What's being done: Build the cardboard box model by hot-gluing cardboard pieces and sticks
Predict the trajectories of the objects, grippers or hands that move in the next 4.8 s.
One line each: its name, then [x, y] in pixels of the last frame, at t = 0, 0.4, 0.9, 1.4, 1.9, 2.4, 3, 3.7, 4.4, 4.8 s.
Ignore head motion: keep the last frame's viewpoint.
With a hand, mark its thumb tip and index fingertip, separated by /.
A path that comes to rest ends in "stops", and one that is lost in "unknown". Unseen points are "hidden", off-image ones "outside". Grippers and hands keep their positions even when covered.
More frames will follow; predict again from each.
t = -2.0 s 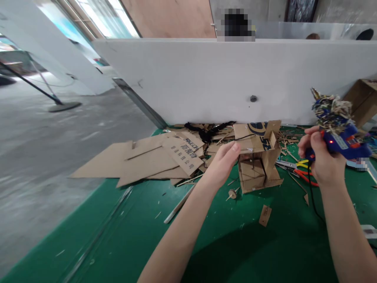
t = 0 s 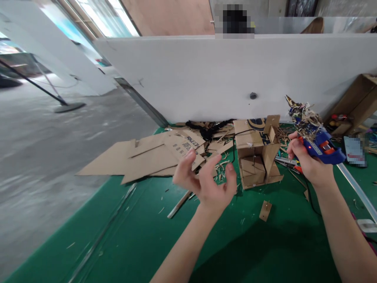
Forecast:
blue hot glue gun: [316, 139] [316, 141] [312, 142] [306, 144] [306, 144] [307, 145] [308, 146] [304, 146] [309, 145] [309, 146]
left hand: [234, 167]/[226, 157] [257, 146]/[253, 143] [254, 148]/[255, 152] [258, 155]/[258, 157] [252, 164]/[253, 164] [252, 165]/[254, 158] [257, 157]/[256, 166] [239, 173]/[238, 177] [210, 184]/[211, 187] [242, 158]/[246, 155]
right hand: [287, 141]/[288, 139] [287, 142]/[288, 139] [285, 144]/[285, 142] [280, 146]/[283, 148] [282, 147]/[285, 147] [282, 147]/[286, 149] [282, 149]/[285, 150] [282, 149]/[286, 148] [284, 149]/[290, 147] [286, 148]/[290, 149]

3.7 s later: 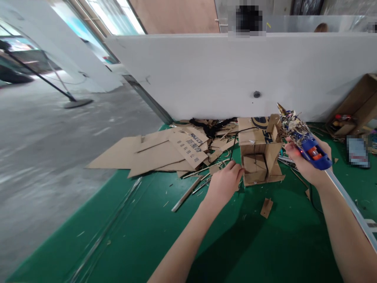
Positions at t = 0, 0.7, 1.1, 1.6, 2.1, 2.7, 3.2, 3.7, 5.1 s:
blue hot glue gun: [306, 144] [312, 143] [311, 144] [311, 144] [308, 145] [307, 146] [305, 146] [301, 147] [297, 149]
left hand: [241, 170]/[240, 174] [212, 181]/[213, 183] [245, 154]/[249, 152] [258, 143]/[251, 147] [254, 143]/[251, 147] [256, 144]/[251, 146] [255, 145]/[251, 149] [237, 165]/[234, 168] [249, 156]/[252, 157]
right hand: [285, 146]/[288, 145] [287, 146]/[292, 145] [289, 146]/[292, 147] [290, 146]/[294, 146] [285, 147]/[292, 148] [284, 148]/[296, 151] [283, 148]/[295, 150] [281, 149]/[294, 151] [284, 155]/[293, 153]

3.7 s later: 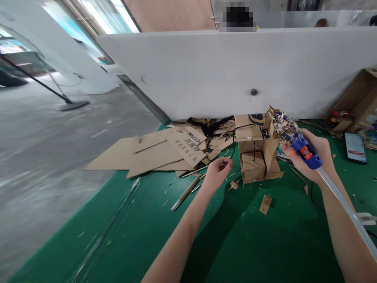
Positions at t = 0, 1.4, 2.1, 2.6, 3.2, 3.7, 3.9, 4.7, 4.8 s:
left hand: [235, 162]/[232, 166] [246, 153]/[250, 155] [227, 166]/[226, 165] [257, 153]/[261, 143] [256, 150]/[261, 146] [252, 156]/[256, 156] [225, 174]/[226, 176] [193, 168]/[196, 162] [201, 168]/[201, 170]
right hand: [277, 146]/[291, 147] [281, 151]/[289, 149] [280, 152]/[288, 147] [281, 153]/[291, 151] [286, 151]/[295, 149] [287, 152]/[294, 149] [290, 152]/[295, 150] [286, 158]/[294, 153] [286, 158]/[295, 154]

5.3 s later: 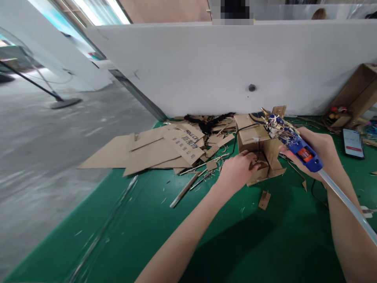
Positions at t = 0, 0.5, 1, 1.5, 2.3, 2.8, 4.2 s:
left hand: [256, 163]/[254, 161] [252, 163]/[252, 164] [256, 165]/[254, 165] [241, 160]/[242, 162] [253, 163]/[253, 165] [238, 150]/[239, 154] [242, 161]/[242, 163]
right hand: [287, 153]/[291, 148] [284, 148]/[283, 134] [290, 146]/[286, 139] [289, 148]/[290, 145] [288, 152]/[290, 147] [284, 153]/[288, 146] [285, 154]/[284, 142]

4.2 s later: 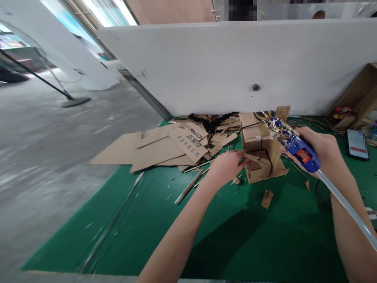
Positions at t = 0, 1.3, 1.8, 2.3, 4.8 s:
blue hot glue gun: [295, 146] [293, 147] [293, 148] [294, 147] [320, 134]
left hand: [245, 159]/[245, 161] [172, 145]/[170, 153] unknown
right hand: [288, 152]/[287, 141] [289, 153]/[286, 141] [289, 154]/[287, 142] [290, 152]/[287, 143] [302, 147]/[306, 148]

